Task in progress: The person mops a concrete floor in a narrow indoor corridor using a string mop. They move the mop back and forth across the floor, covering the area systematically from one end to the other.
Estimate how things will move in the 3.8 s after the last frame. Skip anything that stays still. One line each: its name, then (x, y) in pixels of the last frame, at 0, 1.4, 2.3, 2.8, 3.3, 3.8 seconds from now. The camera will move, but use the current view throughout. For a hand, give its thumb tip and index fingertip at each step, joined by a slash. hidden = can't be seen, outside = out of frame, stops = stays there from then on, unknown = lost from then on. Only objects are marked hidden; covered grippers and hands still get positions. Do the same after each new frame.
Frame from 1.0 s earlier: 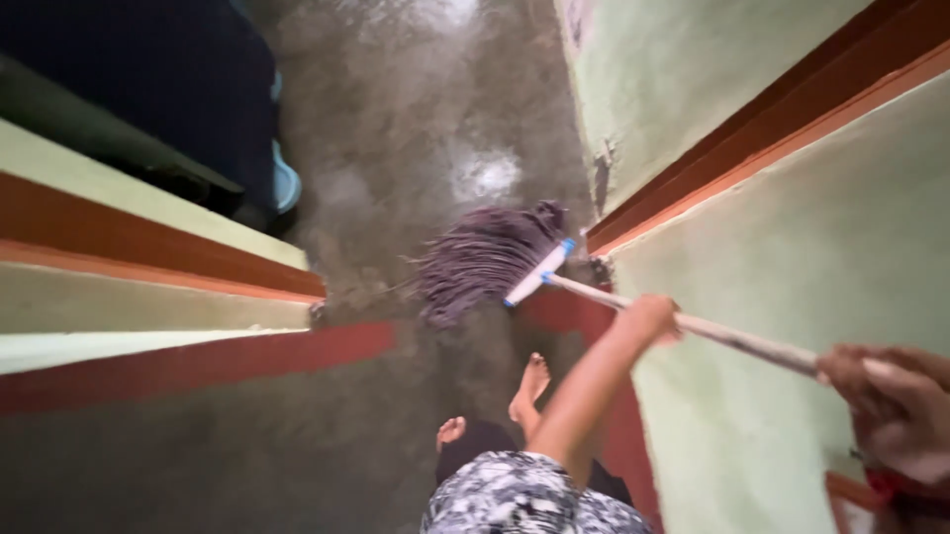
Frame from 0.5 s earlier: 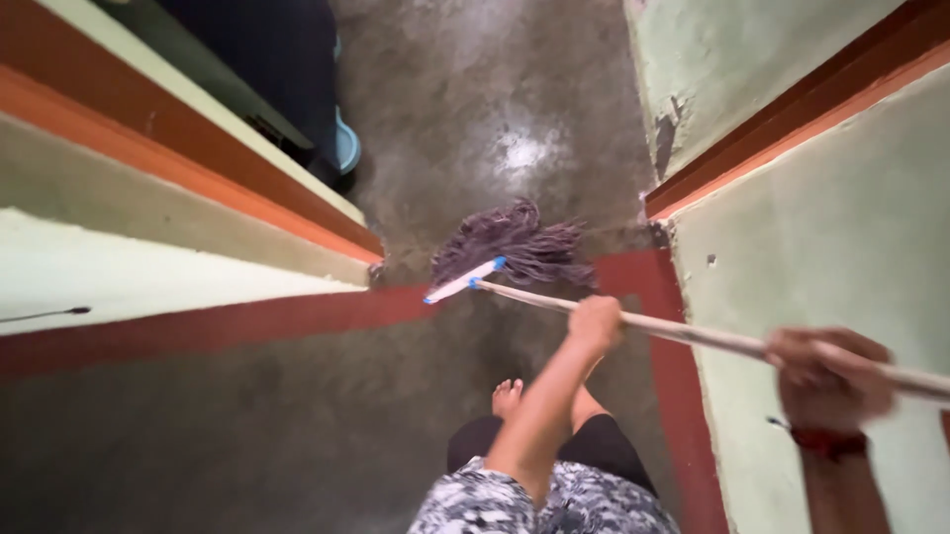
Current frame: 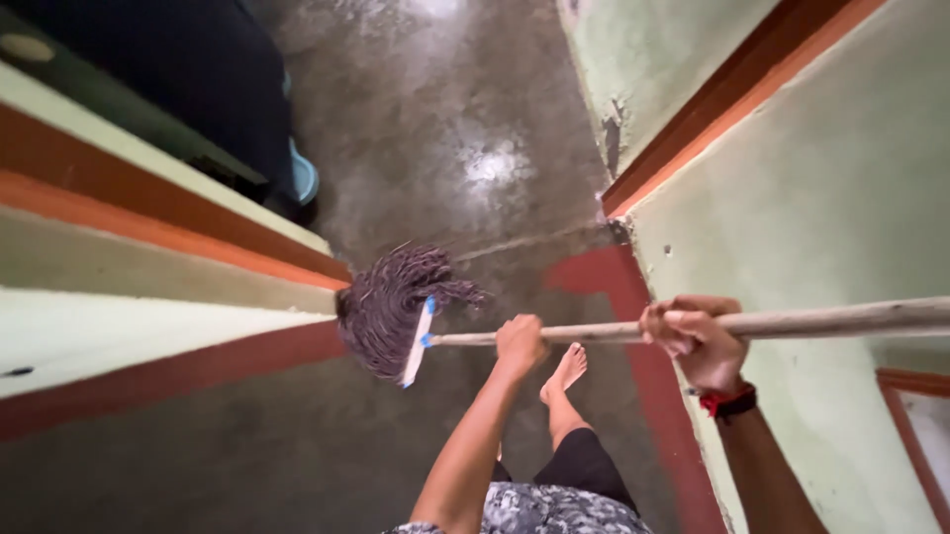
string mop with wooden handle: (487, 340) (699, 519) outside outside outside hidden
left hand: (541, 341)/(535, 335) (693, 502)/(678, 493) outside outside outside unknown
right hand: (679, 315)/(702, 343) outside outside outside outside unknown

